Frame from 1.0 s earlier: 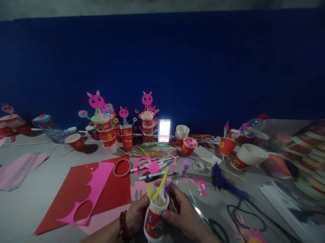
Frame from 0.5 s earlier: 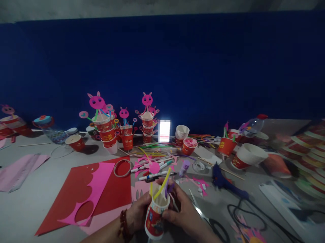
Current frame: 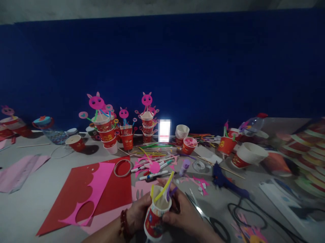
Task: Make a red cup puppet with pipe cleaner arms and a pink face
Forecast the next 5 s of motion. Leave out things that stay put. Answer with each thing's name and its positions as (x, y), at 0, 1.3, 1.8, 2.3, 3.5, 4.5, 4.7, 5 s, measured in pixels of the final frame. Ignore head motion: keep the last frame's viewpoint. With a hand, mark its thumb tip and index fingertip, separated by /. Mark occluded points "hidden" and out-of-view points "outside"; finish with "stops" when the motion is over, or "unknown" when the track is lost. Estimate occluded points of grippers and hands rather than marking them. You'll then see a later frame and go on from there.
red paper cup puppet with yellow and purple arms: (157, 216) (159, 216) (160, 214) (160, 214) (153, 214) (158, 207) (162, 198) (162, 198)
left hand: (155, 198)/(169, 196) (156, 199)/(172, 190) (157, 196)/(172, 191) (155, 197)/(170, 195) (146, 187)/(164, 212) (154, 185)/(154, 184) (148, 183)/(155, 179) (147, 182)/(156, 179)
right hand: (166, 221)/(156, 180) (166, 216)/(166, 168) (170, 221)/(163, 172) (170, 215)/(165, 169) (168, 203)/(168, 197) (172, 201)/(173, 198) (174, 197)/(173, 193) (175, 195)/(174, 195)

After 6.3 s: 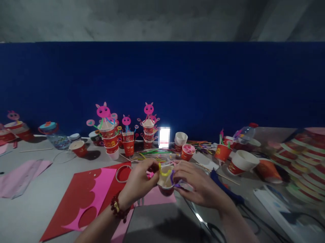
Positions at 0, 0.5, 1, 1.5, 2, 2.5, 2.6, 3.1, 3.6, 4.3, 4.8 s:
red paper cup puppet with yellow and purple arms: (166, 181) (163, 176) (165, 166) (159, 166) (160, 173) (158, 179) (157, 179) (156, 179) (154, 178) (157, 183) (162, 181)
left hand: (158, 171)/(160, 171) (153, 168)/(156, 168) (170, 181)/(163, 153) (166, 173)/(159, 154) (159, 183)/(157, 163) (159, 185)/(154, 166) (159, 185)/(154, 166) (159, 187)/(154, 168) (159, 182)/(151, 165) (160, 187)/(153, 169) (162, 186)/(158, 169)
right hand: (177, 186)/(171, 183) (173, 180)/(169, 176) (174, 170)/(173, 167) (164, 172)/(165, 170) (167, 173)/(168, 169) (166, 167)/(172, 176) (166, 167)/(171, 176) (164, 168)/(170, 176) (163, 170)/(163, 173) (165, 192)/(163, 186) (174, 185)/(172, 182)

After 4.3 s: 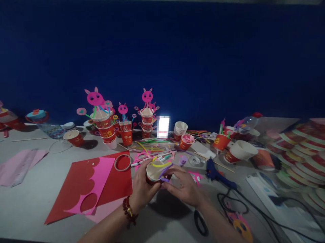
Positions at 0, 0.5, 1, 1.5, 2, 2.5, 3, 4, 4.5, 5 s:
red paper cup puppet with yellow and purple arms: (155, 173) (161, 172) (165, 181) (165, 183) (166, 185) (164, 188) (164, 189) (163, 176) (153, 172) (152, 175)
left hand: (158, 177)/(151, 160) (160, 177)/(157, 161) (155, 171)/(158, 165) (154, 172)/(157, 166) (158, 170)/(156, 174) (158, 172)/(154, 177) (161, 174)/(154, 178) (170, 185)/(164, 164) (150, 165)/(150, 160) unknown
right hand: (164, 183)/(162, 177) (173, 175)/(171, 173) (176, 174)/(177, 175) (177, 176)/(177, 176) (176, 179)/(176, 178) (174, 183)/(175, 182) (174, 182)/(174, 182) (175, 180)/(174, 179) (171, 177)/(167, 170) (155, 189)/(156, 199)

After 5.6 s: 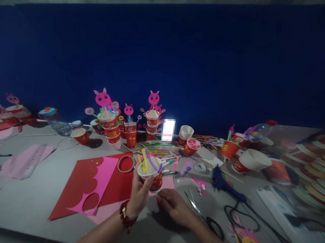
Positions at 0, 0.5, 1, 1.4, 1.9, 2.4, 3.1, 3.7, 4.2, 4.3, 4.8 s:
red paper cup puppet with yellow and purple arms: (152, 174) (148, 171) (146, 171) (145, 170) (161, 183) (163, 185) (164, 186) (161, 187) (161, 184) (161, 184) (158, 181)
right hand: (156, 196)/(162, 210) (155, 197)/(159, 211) (155, 197)/(159, 211) (155, 198)/(158, 212) (157, 202)/(155, 204) (173, 174)/(170, 167) (163, 182)/(166, 178) (167, 179)/(168, 178) (166, 176)/(171, 176) (165, 174)/(170, 175) (161, 172)/(165, 173)

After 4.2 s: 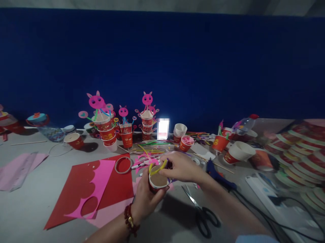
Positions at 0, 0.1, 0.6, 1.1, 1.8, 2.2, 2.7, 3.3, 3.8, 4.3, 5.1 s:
red paper cup puppet with yellow and purple arms: (158, 180) (158, 180) (156, 177) (155, 173) (159, 176) (160, 183) (157, 194) (157, 199) (157, 201) (157, 201) (155, 204)
left hand: (164, 185)/(153, 163) (164, 185)/(153, 162) (161, 180)/(149, 160) (158, 181)/(147, 158) (148, 173)/(150, 161) (133, 174)/(132, 185) (135, 184)/(134, 190) (133, 184)/(131, 189) (125, 175)/(119, 190) (128, 174)/(127, 170) (152, 173)/(154, 172)
right hand: (163, 171)/(167, 171) (162, 170)/(166, 171) (158, 168)/(161, 169) (173, 178)/(162, 161) (163, 182)/(163, 158) (165, 187)/(162, 163) (163, 198)/(160, 172) (162, 204)/(160, 178) (163, 206)/(160, 179) (163, 205)/(161, 179) (159, 209)/(158, 178)

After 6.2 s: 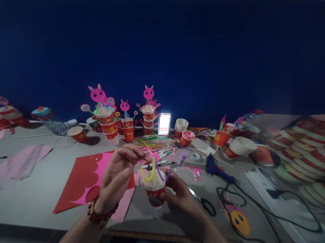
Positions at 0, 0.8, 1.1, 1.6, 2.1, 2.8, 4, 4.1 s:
red paper cup puppet with yellow and purple arms: (155, 190) (156, 185) (154, 179) (156, 181) (156, 180) (155, 184) (131, 160) (133, 158)
left hand: (131, 166)/(136, 159) (152, 188)/(154, 161) (153, 181)/(156, 166) (152, 182)/(155, 167) (153, 181)/(156, 169) (154, 185)/(155, 170) (132, 161)/(133, 156) (132, 160)/(131, 154)
right hand: (160, 196)/(158, 171) (162, 190)/(160, 166) (159, 182)/(158, 161) (160, 187)/(159, 166) (160, 186)/(158, 165) (158, 191)/(157, 173) (202, 155)/(203, 151) (199, 161)/(199, 158)

